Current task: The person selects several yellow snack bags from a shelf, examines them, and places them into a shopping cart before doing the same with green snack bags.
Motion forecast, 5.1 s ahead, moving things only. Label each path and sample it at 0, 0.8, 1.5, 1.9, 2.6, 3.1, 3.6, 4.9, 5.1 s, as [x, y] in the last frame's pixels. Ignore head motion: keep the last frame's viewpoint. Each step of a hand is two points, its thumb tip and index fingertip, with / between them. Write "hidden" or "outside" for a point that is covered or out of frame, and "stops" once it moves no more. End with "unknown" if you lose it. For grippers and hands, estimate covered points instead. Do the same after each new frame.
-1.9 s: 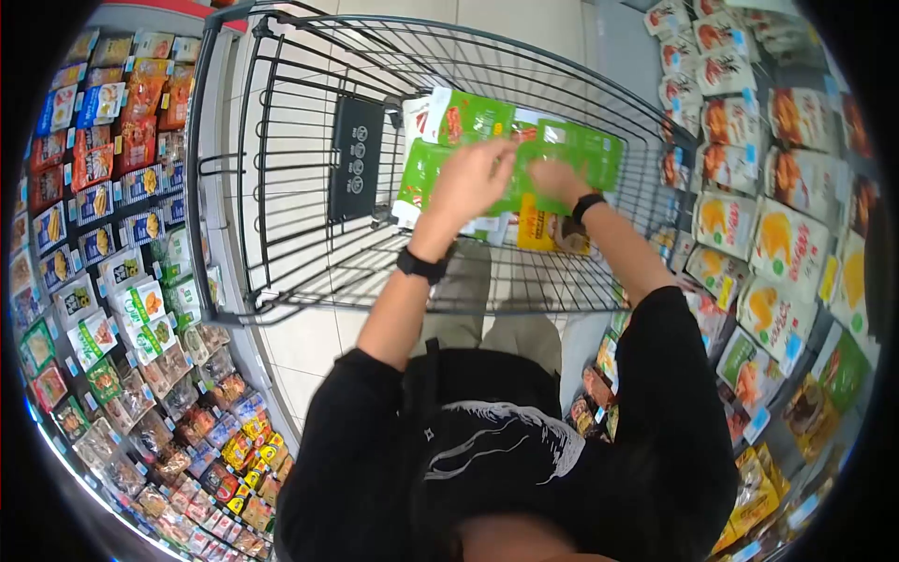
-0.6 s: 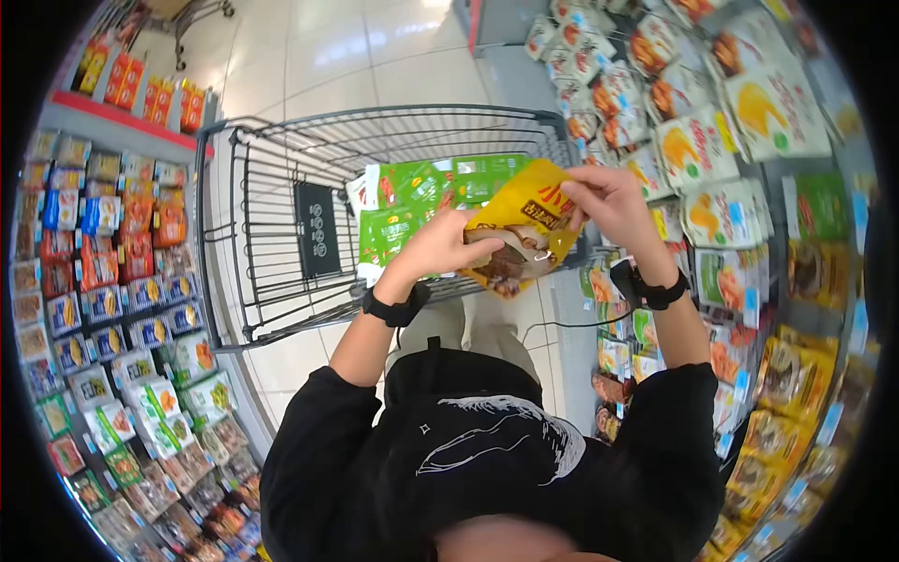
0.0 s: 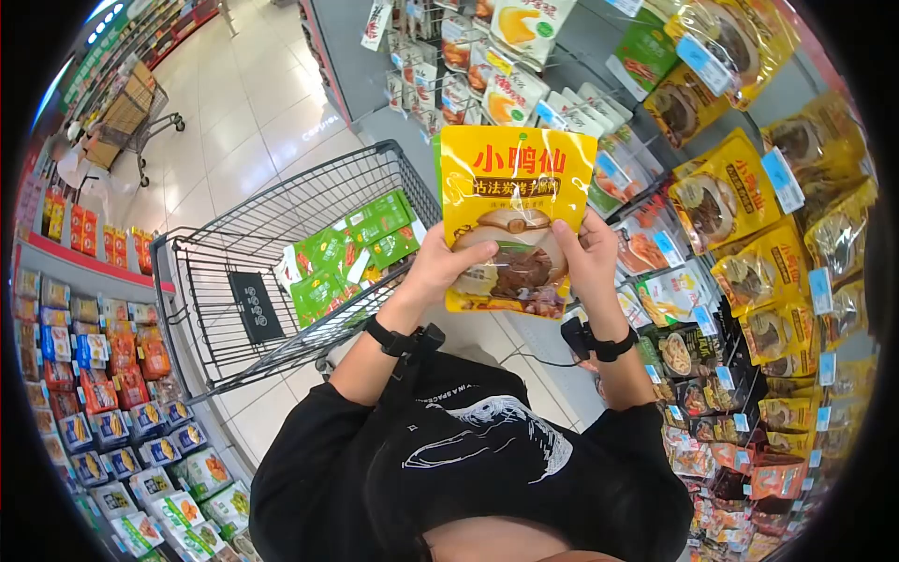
yellow snack bag: [514, 218] [592, 158] [735, 87] [741, 36] [745, 40] [781, 67] [783, 64] [798, 112] [798, 112]
green snack bag: [437, 176] [522, 110] [526, 109] [530, 112] [516, 106] [502, 103] [500, 101] [545, 99] [565, 79]
left hand: [491, 244]/[493, 218] [534, 217]/[552, 185] [504, 165]/[516, 150] [505, 164]/[517, 150] [491, 155]/[505, 144] [478, 154]/[492, 141] [476, 149]/[490, 137] [507, 135]/[517, 138] [517, 110]/[527, 113]
right hand: [556, 224]/[553, 208] [641, 177]/[630, 172] [770, 116]/[774, 109] [785, 62]/[784, 58] [785, 55]/[782, 53] [814, 66]/[818, 69] unknown

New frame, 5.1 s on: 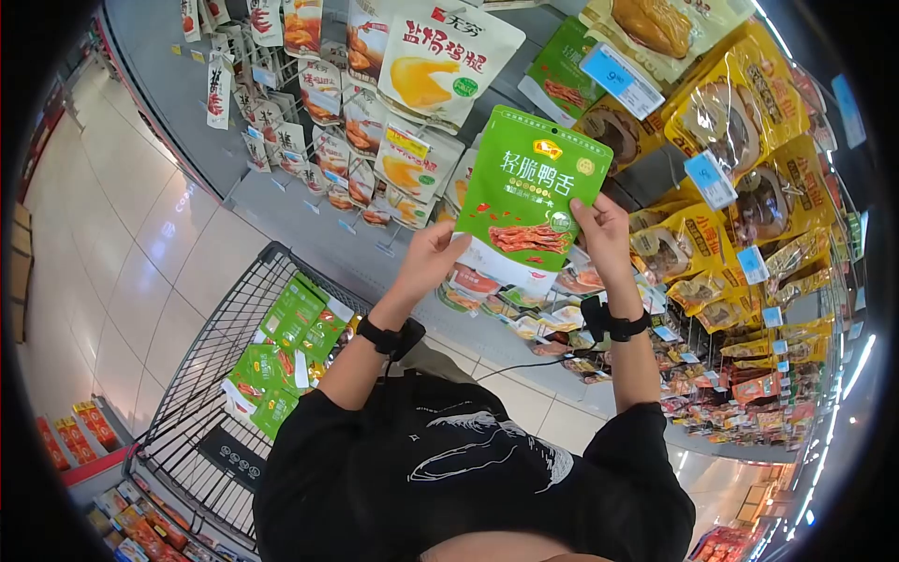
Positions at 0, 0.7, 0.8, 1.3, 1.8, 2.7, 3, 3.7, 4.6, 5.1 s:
green snack bag: [531, 197] [563, 131] [561, 127] [557, 131] [564, 129] [558, 90] [564, 79] [516, 86] hidden hidden
stack of green snack bags: [306, 313] [306, 313] [306, 313] [306, 313] [306, 313] [306, 313] [306, 313] [306, 313] [306, 318] [279, 337]
left hand: [466, 238]/[476, 234] [509, 129]/[510, 128] [509, 123]/[509, 128] [506, 122]/[505, 128] [511, 117]/[512, 126] [484, 128]/[491, 121] [453, 147]/[464, 146] [355, 220]/[362, 217] [292, 361]/[290, 364] [268, 357]/[280, 353]
right hand: [576, 204]/[568, 194] [604, 160]/[588, 153] [605, 157]/[586, 152] [600, 156]/[581, 155] [607, 156]/[588, 154] [602, 107]/[593, 104] [601, 92]/[596, 89] [508, 154]/[518, 126] [313, 305]/[320, 289] [281, 340]/[280, 337]

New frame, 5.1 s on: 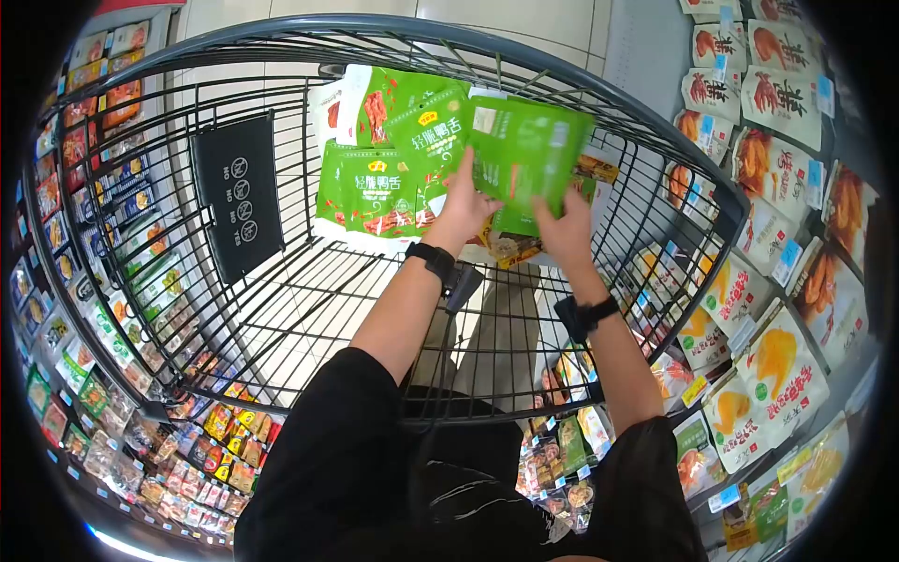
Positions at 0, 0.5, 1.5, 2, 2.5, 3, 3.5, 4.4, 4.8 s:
stack of green snack bags: [525, 162] [500, 192] [492, 209] [496, 205] [500, 229] [454, 184] [337, 151] [294, 157] [252, 180]
left hand: [477, 153]/[487, 160] [474, 177]/[484, 178] [466, 206]/[468, 176] [439, 154]/[468, 168] [477, 199]/[485, 205] [437, 190]/[434, 184] [307, 163]/[319, 152] [263, 176]/[277, 158] [233, 190]/[251, 176]
right hand: [540, 199]/[541, 188] [526, 257]/[520, 246] [577, 221]/[575, 197] [528, 242]/[518, 236] [558, 250]/[545, 260] [574, 211]/[583, 180] [542, 204]/[547, 190] [445, 161]/[457, 148] [467, 182]/[467, 171]

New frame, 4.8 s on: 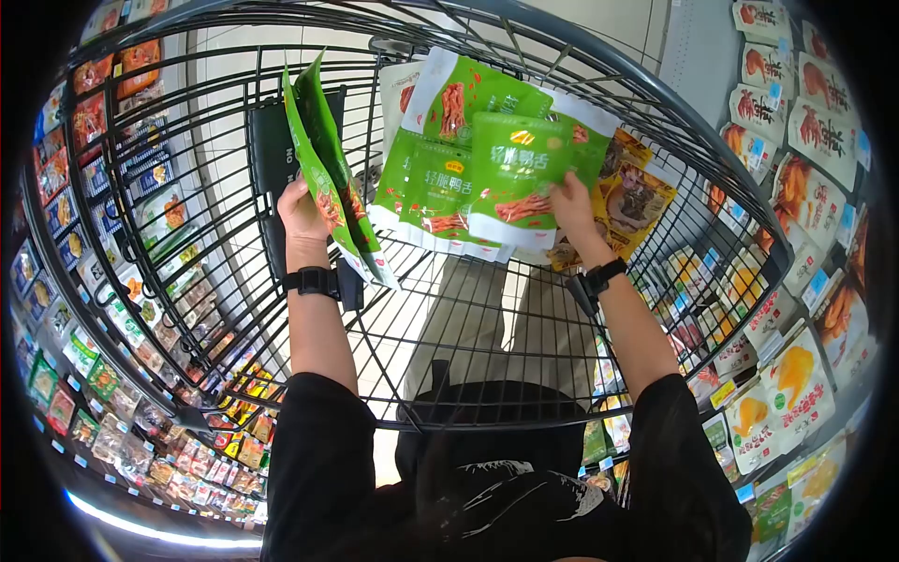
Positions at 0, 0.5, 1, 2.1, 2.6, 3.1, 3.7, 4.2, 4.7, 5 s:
stack of green snack bags: [332, 169] [353, 163] [359, 163] [360, 179] [428, 223] [660, 555] [600, 546] [587, 541] stops
green snack bag: [442, 194] [439, 210] [426, 208] [425, 207] [576, 417] outside hidden hidden outside outside
left hand: [306, 179]/[326, 162] [320, 180]/[341, 156] [324, 181]/[345, 156] [325, 179]/[345, 158] [377, 248]/[389, 210] outside/[644, 560] [604, 548]/[626, 534] [597, 539]/[608, 517] stops
right hand: [549, 184]/[548, 172] [465, 206]/[476, 202] [433, 210]/[439, 198] [429, 204]/[431, 199] [508, 236]/[513, 240] [683, 541]/[685, 534] [596, 552]/[601, 548] [581, 552]/[584, 551] [579, 557]/[584, 555] [582, 559]/[590, 559]

